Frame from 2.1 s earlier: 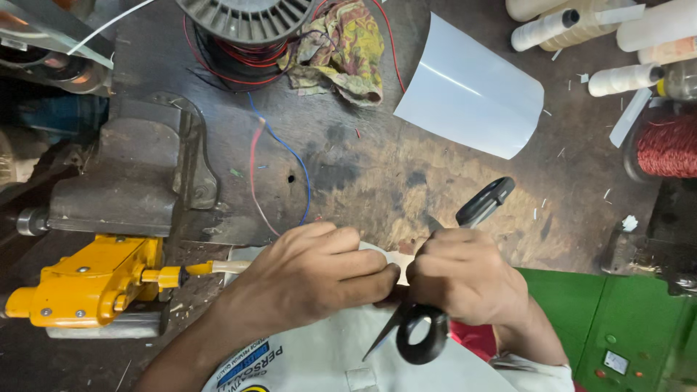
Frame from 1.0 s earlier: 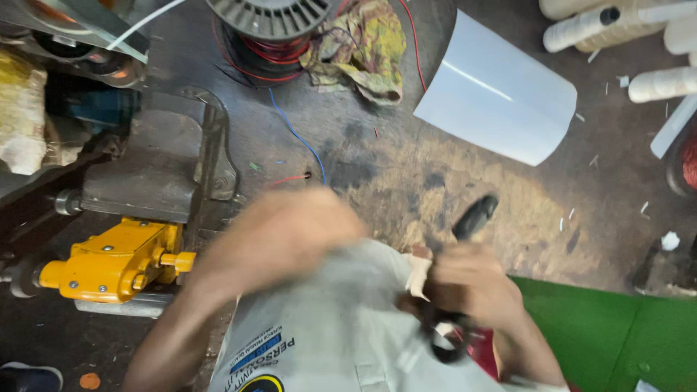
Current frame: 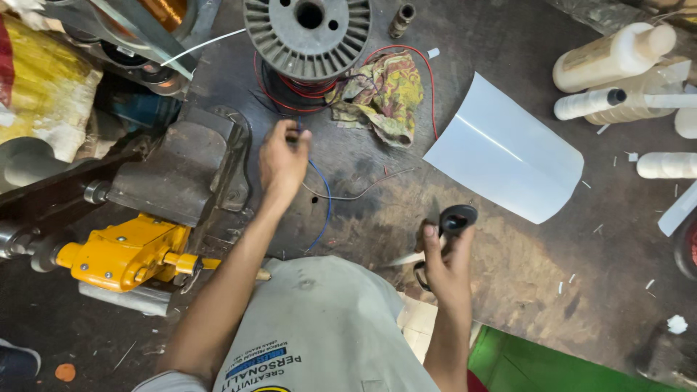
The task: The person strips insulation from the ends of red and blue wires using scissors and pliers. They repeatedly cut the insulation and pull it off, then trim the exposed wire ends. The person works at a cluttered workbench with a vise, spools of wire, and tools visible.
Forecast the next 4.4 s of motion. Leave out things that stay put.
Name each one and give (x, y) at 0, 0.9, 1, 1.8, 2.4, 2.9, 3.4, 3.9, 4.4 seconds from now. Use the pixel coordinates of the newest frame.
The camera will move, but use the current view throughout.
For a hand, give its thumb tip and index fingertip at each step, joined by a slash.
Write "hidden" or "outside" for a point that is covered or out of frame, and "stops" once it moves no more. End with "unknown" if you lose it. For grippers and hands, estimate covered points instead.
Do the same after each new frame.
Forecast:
black-handled scissors: (438, 246) (443, 240) (433, 247) (423, 295) (461, 265) (386, 239) (386, 243) (399, 228) (438, 238)
short blue wire: (328, 196) (357, 196) (339, 199) (353, 217) (362, 210) (359, 233) (381, 216) (375, 236) (364, 256)
left hand: (308, 126)/(294, 119) (349, 250)/(368, 233) (353, 252)/(367, 236) (354, 306)/(375, 295) (347, 245)/(363, 226) (351, 243)/(371, 218) (350, 247)/(369, 218) (352, 247)/(374, 219) (346, 235)/(377, 217)
right hand: (428, 229)/(444, 217) (434, 237)/(451, 214) (422, 245)/(442, 218) (398, 300)/(408, 297) (452, 266)/(468, 258) (377, 234)/(393, 217) (395, 258)/(391, 232) (394, 255)/(393, 222) (420, 239)/(435, 224)

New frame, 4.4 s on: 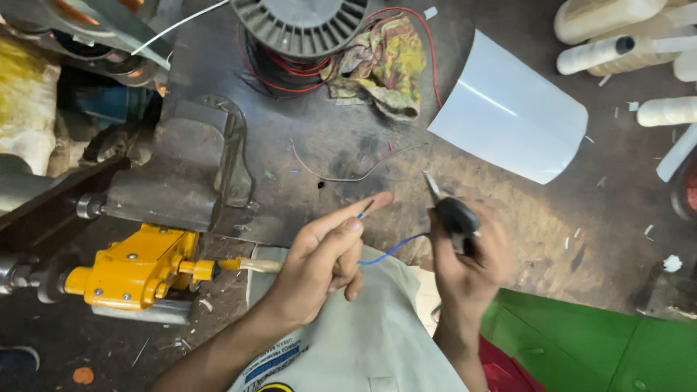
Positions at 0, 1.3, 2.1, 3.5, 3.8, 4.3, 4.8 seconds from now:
black-handled scissors: (452, 216) (405, 212) (452, 238) (434, 248) (436, 237) (423, 251) (395, 252)
short blue wire: (384, 256) (386, 257) (378, 198) (352, 190) (355, 187) (360, 186) (361, 182)
left hand: (355, 224)/(386, 198) (360, 229)/(385, 196) (397, 263)/(427, 218) (375, 225)/(387, 202) (375, 221)/(388, 199) (376, 222)/(394, 200) (379, 224)/(398, 200)
right hand: (432, 217)/(449, 202) (409, 224)/(410, 191) (444, 226)/(451, 212) (413, 242)/(430, 225) (414, 230)/(432, 213) (414, 231)/(431, 209) (416, 235)/(427, 214)

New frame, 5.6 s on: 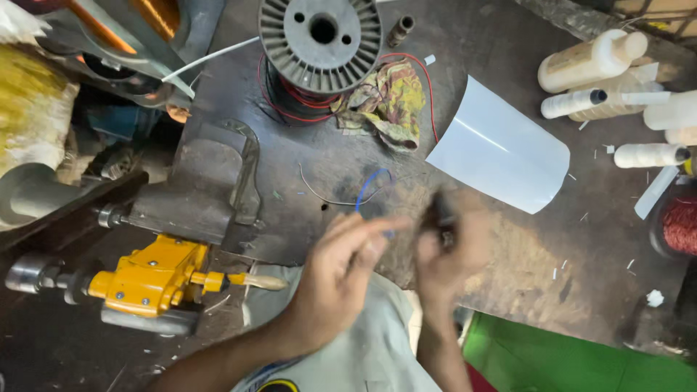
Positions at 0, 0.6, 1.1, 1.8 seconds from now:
black-handled scissors: (442, 221) (458, 305) (466, 302) (456, 294)
short blue wire: (359, 199) (392, 285) stops
left hand: (388, 235)/(406, 218) (377, 326)/(385, 335) (379, 335)/(388, 349) (383, 334)/(371, 358)
right hand: (433, 221)/(445, 208) (422, 342)/(419, 316) (426, 341)/(431, 322) (409, 323)/(414, 322)

